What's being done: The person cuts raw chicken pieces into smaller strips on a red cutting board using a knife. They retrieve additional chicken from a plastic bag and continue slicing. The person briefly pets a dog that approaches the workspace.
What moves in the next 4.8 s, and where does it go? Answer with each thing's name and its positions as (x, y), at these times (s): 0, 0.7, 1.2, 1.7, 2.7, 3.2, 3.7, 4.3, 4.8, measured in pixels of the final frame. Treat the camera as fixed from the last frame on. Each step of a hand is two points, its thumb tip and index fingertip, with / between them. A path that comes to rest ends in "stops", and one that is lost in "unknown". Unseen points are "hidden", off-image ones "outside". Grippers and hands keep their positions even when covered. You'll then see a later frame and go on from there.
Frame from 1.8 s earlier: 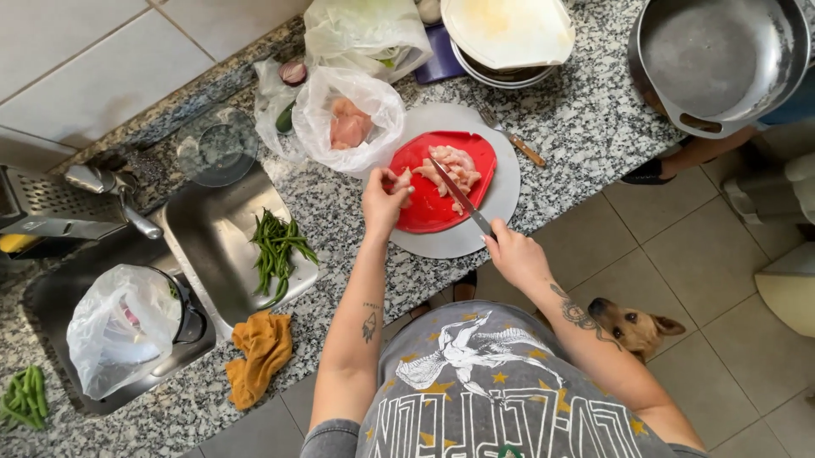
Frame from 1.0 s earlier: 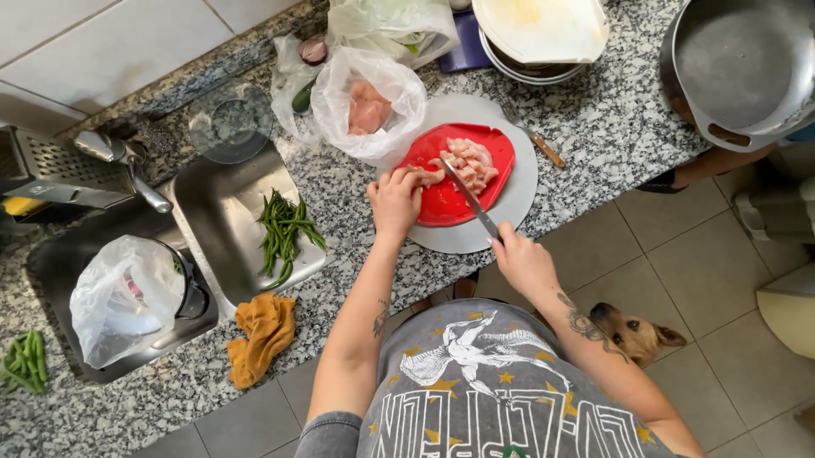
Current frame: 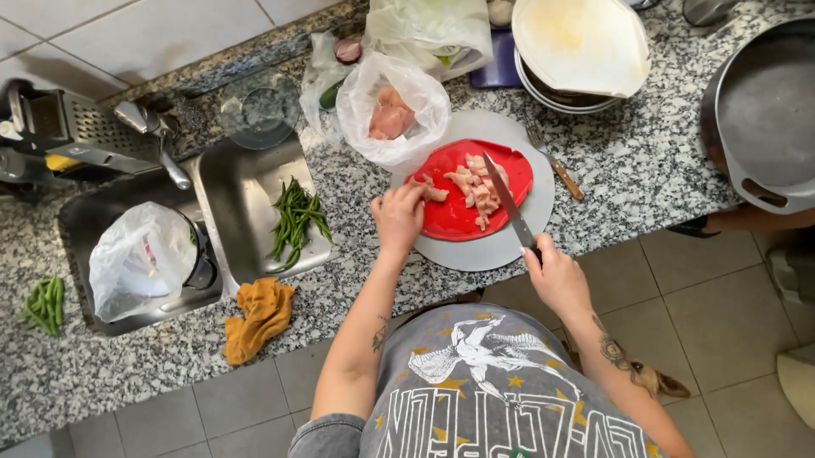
kitchen knife with black handle: (511, 209) (543, 179) (520, 158) (522, 166) (542, 178) (538, 180) (537, 183) (528, 179) (439, 177)
long strip of raw chicken: hidden hidden hidden hidden (382, 118) (379, 120) (363, 118) (358, 101) (373, 122)
left hand: (421, 203)/(425, 190) (217, 60)/(195, 76) (368, 94)/(370, 80) (382, 102)/(382, 107) (371, 124)/(370, 123) (371, 133)/(366, 127) (361, 114)/(365, 114) (344, 92)/(349, 91) (363, 124)/(361, 116)
right hand: (525, 254)/(534, 243) (555, 223)/(564, 219) (531, 200)/(542, 196) (535, 209)/(547, 206) (551, 217)/(560, 213) (547, 223)/(557, 216) (547, 227)/(556, 219) (538, 226)/(548, 219) (459, 211)/(459, 195)

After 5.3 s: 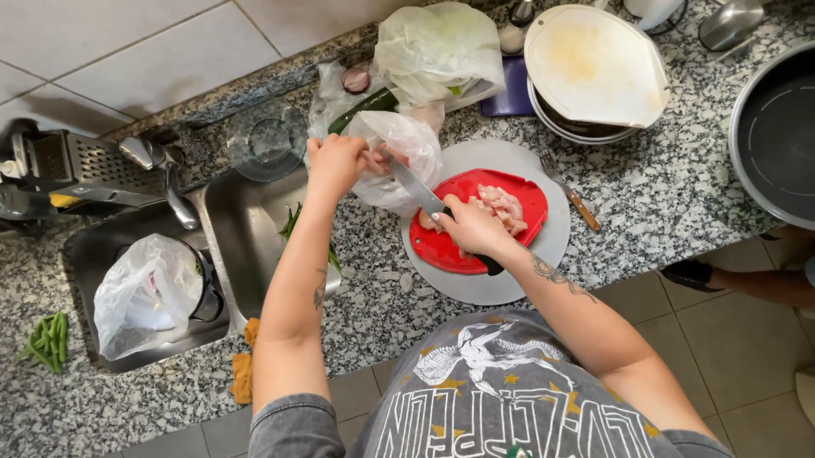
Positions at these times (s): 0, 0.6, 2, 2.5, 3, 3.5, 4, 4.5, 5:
kitchen knife with black handle: (427, 198) (420, 196) (422, 192) (407, 192) (408, 188) (450, 207) (490, 237) (512, 265) (494, 275)
short strip of raw chicken: (427, 220) (427, 220) (427, 220) (427, 220) (427, 220) (427, 220) (457, 193) (460, 199) (460, 199)
long strip of raw chicken: (374, 160) (380, 158) (365, 171) (361, 174) (340, 198) (311, 225) (388, 248) (455, 244) (456, 243)
left hand: (363, 154)/(362, 154) (372, 178)/(361, 169) (354, 174)/(350, 191) (352, 182)/(351, 198) (339, 193)/(339, 214) (294, 211)/(309, 212) (404, 261)/(395, 235) (437, 239)/(434, 229) (458, 254)/(465, 251)
right hand: (439, 218)/(444, 221) (435, 224)/(445, 221) (446, 224)/(457, 219) (434, 217)/(438, 217) (434, 215)/(438, 211) (473, 242)/(479, 224) (519, 280)/(526, 271) (531, 320)/(543, 308) (511, 326)/(522, 317)

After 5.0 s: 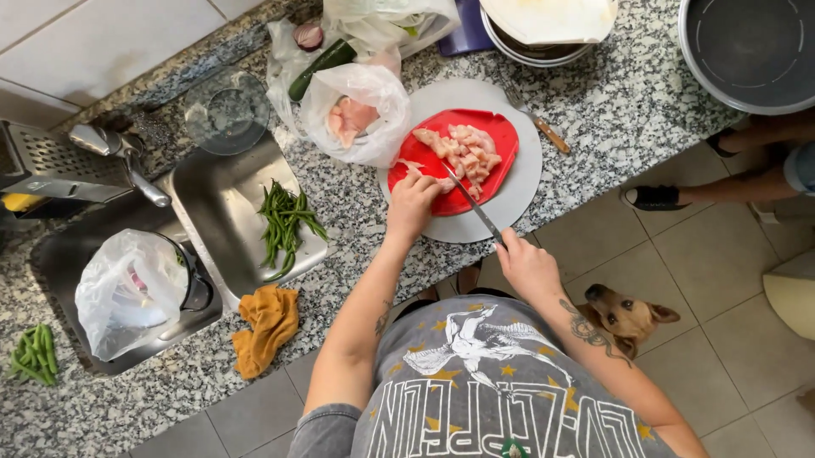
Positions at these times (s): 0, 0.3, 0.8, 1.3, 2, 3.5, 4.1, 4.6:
kitchen knife with black handle: (474, 205) (477, 209) (450, 195) (446, 190) (473, 190) (489, 192) (454, 186) (448, 185)
left hand: (436, 191)/(442, 187) (426, 196)/(435, 190) (428, 196)/(430, 193) (431, 196)/(431, 191) (413, 179)/(418, 167) (424, 194)/(421, 160) (437, 183)/(435, 169) (434, 183)/(433, 171)
right hand: (497, 249)/(506, 241) (496, 236)/(501, 227) (483, 219)/(486, 214) (473, 220)/(476, 212) (496, 220)/(505, 216) (512, 237)/(521, 229) (480, 225)/(483, 223) (472, 226)/(473, 221)

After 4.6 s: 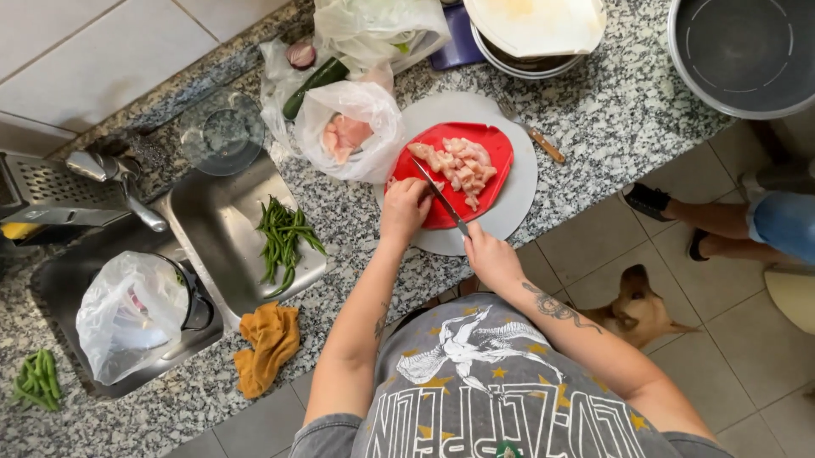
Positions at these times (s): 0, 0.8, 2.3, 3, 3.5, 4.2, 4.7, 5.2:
left hand: (430, 197)/(428, 185) (433, 202)/(428, 186) (422, 203)/(420, 195) (431, 192)/(428, 182) (429, 195)/(429, 186) (433, 205)/(431, 194) (431, 213)/(429, 198) (424, 201)/(419, 194)
right hand: (468, 240)/(469, 235) (466, 237)/(472, 229) (463, 232)/(470, 221) (472, 241)/(476, 233) (450, 224)/(457, 220) (467, 231)/(474, 221) (464, 228)/(470, 209) (463, 248)/(470, 247)

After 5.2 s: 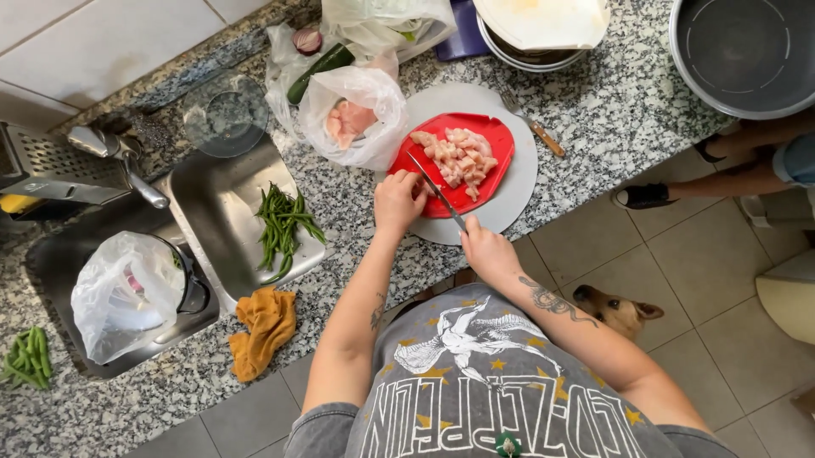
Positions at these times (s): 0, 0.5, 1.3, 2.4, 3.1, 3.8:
kitchen knife with black handle: (442, 197) (429, 179) (445, 196) (473, 203) (479, 200) (487, 195)
long strip of raw chicken: (429, 190) (428, 185) (435, 185) (442, 179) (431, 201) (431, 201)
left hand: (425, 189)/(420, 182) (425, 191)/(422, 179) (424, 188)/(422, 177) (423, 176)/(423, 164) (419, 166)/(420, 159) (430, 171)/(433, 163)
right hand: (462, 235)/(469, 234) (444, 215)/(450, 210) (464, 237)/(472, 222) (498, 242)/(505, 238) (502, 241)/(511, 237) (511, 241)/(521, 237)

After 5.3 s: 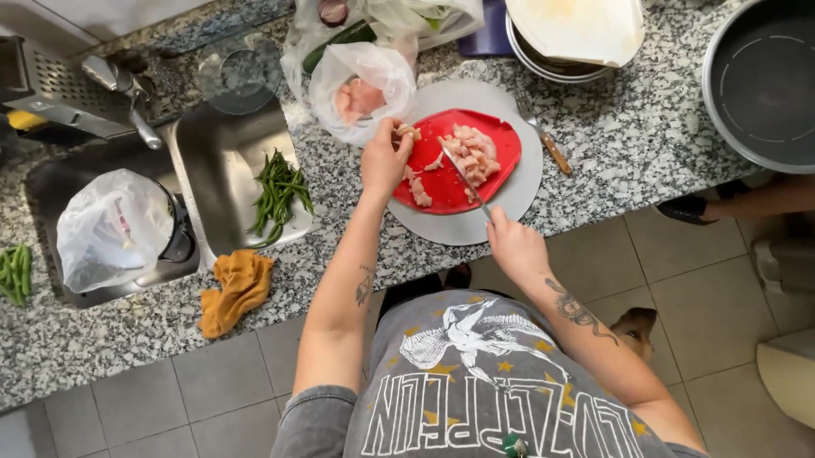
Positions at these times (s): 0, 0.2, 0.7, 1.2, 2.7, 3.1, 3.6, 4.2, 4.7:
kitchen knife with black handle: (469, 187) (438, 201) (485, 183) (476, 190) (477, 185) (455, 181) (450, 176) (442, 154) (465, 159)
short strip of raw chicken: (406, 132) (405, 129) (426, 149) (442, 160) (439, 158) (431, 163) (441, 159) (442, 161) hidden
left hand: (411, 135)/(404, 128) (407, 133)/(400, 125) (427, 153)/(424, 145) (439, 175)/(439, 152) (441, 158)/(436, 154) (434, 171)/(429, 157) (439, 172)/(436, 162) (440, 173)/(437, 163) (447, 164)/(445, 157)
right hand: (488, 228)/(498, 226) (463, 239)/(470, 236) (502, 228)/(511, 224) (491, 232)/(501, 231) (491, 218)/(498, 207) (470, 224)/(479, 217) (462, 215)/(470, 211) (454, 201)/(465, 186) (475, 199)/(487, 190)

